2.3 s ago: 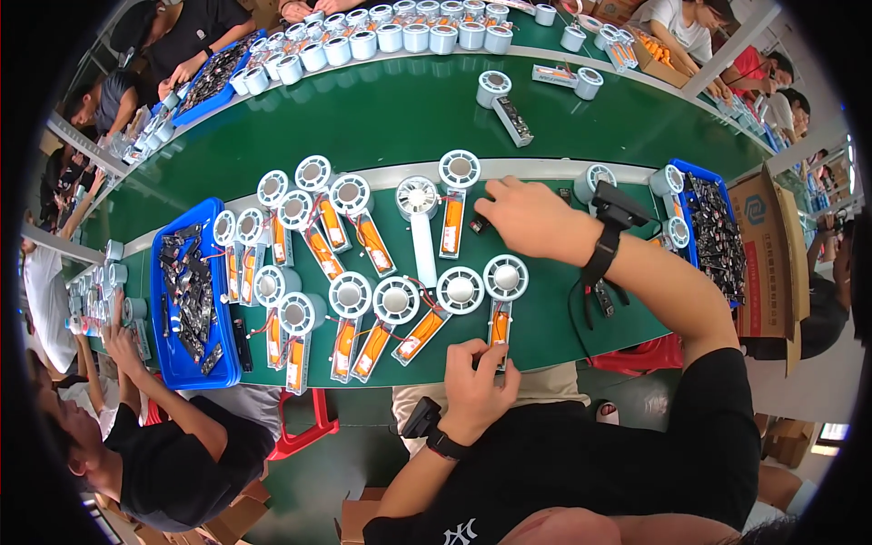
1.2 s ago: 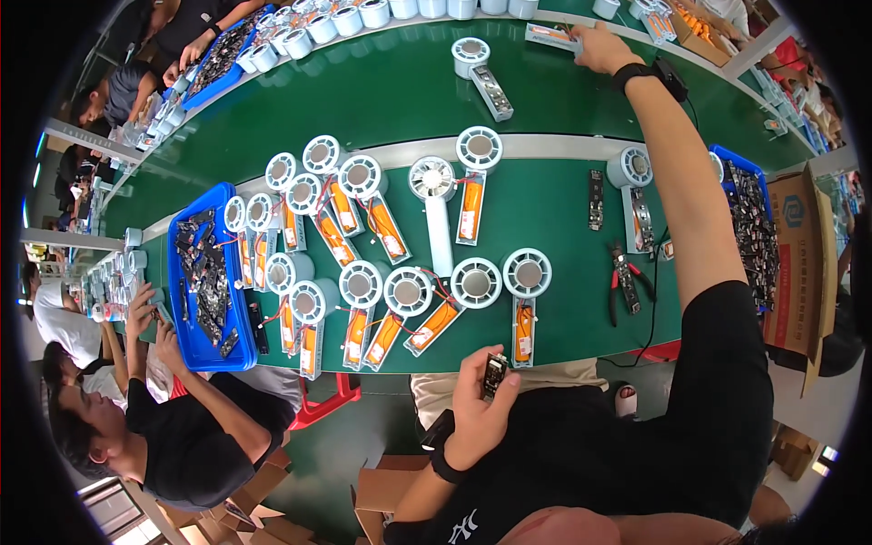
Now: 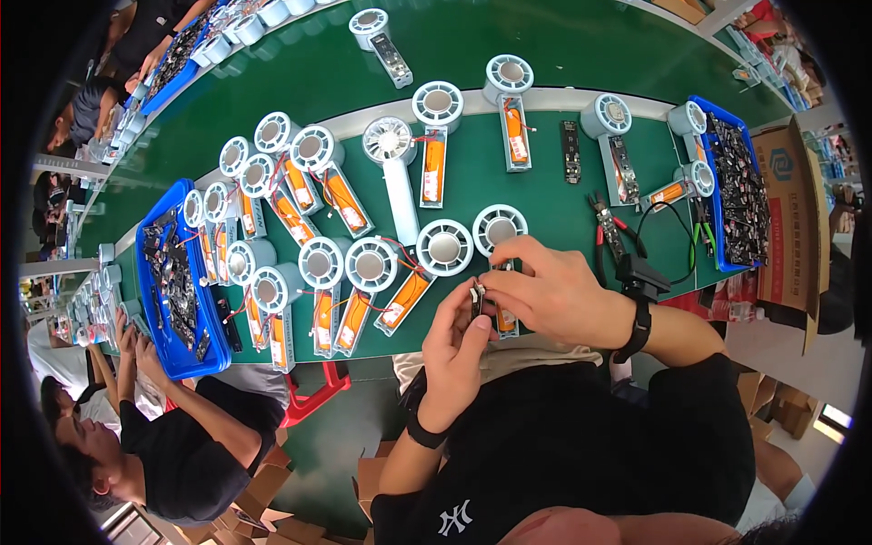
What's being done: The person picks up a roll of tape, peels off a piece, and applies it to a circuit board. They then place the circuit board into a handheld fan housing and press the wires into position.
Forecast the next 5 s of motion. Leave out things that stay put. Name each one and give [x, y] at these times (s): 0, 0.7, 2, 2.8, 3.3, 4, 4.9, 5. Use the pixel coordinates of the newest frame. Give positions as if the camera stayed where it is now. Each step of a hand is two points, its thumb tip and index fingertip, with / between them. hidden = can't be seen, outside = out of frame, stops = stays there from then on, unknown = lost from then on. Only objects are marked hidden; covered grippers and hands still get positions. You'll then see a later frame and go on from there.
right hand: [499, 300]/[494, 283] [504, 297]/[502, 290] [514, 287]/[504, 270] [507, 294]/[499, 284] [513, 303]/[504, 293] [510, 295]/[503, 294] [511, 306]/[508, 292] [513, 302]/[510, 288]

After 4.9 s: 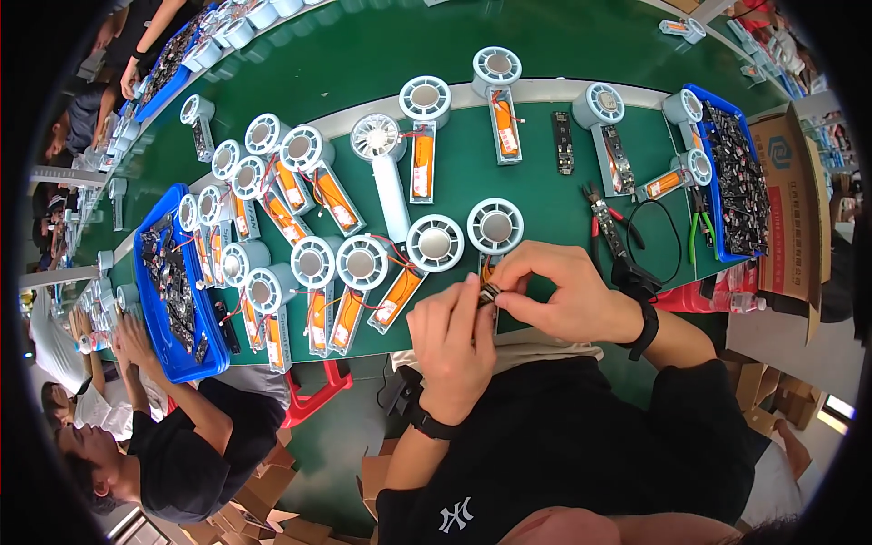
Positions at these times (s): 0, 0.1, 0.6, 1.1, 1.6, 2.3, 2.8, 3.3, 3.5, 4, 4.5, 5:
small black circuit board: [485, 297] [470, 297] [467, 306] [473, 305] [474, 304] [478, 303] [477, 301] [474, 299] [467, 293] [479, 281] stops
left hand: [483, 307]/[473, 276] [476, 306]/[462, 274] [466, 318]/[462, 286] [476, 315]/[474, 285] [479, 315]/[476, 282] [482, 311]/[484, 280] [476, 307]/[477, 279] [481, 302]/[475, 272] [482, 298]/[474, 268] [490, 294]/[483, 267] [484, 289]/[485, 269] [494, 293]/[491, 264]
right hand: [505, 302]/[502, 288] [508, 297]/[504, 284] [504, 291]/[502, 280] [501, 291]/[503, 287] [502, 293]/[500, 290] [509, 291]/[504, 287] [500, 295]/[501, 285] [502, 289]/[498, 272] [501, 288]/[493, 272] [500, 284]/[499, 271] [497, 278]/[501, 273] [500, 277]/[505, 268]

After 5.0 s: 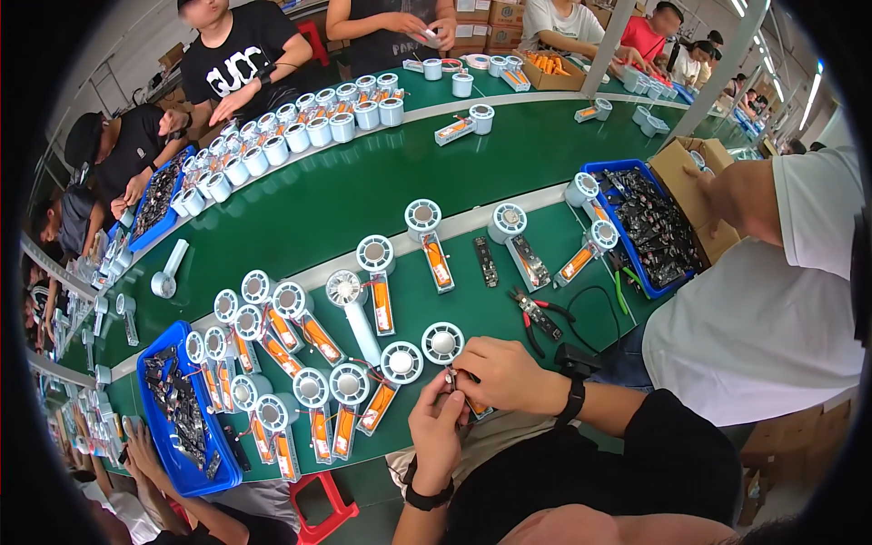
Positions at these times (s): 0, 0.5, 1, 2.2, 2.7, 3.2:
small black circuit board: [448, 383] [445, 386] [448, 383] [472, 385] [474, 377] hidden
light blue fan housing with orange battery: [456, 368] [457, 367] [458, 365] [459, 363] [460, 360] [446, 350]
left hand: [458, 392]/[451, 371] [455, 393]/[444, 372] [458, 393]/[447, 374] [464, 383]/[451, 370] [475, 390]/[450, 367] [477, 388]/[441, 355]
right hand: [459, 378]/[461, 370] [463, 378]/[458, 370] [470, 372]/[464, 363] [475, 374]/[469, 361] [474, 373]/[468, 357] [459, 379]/[458, 345]

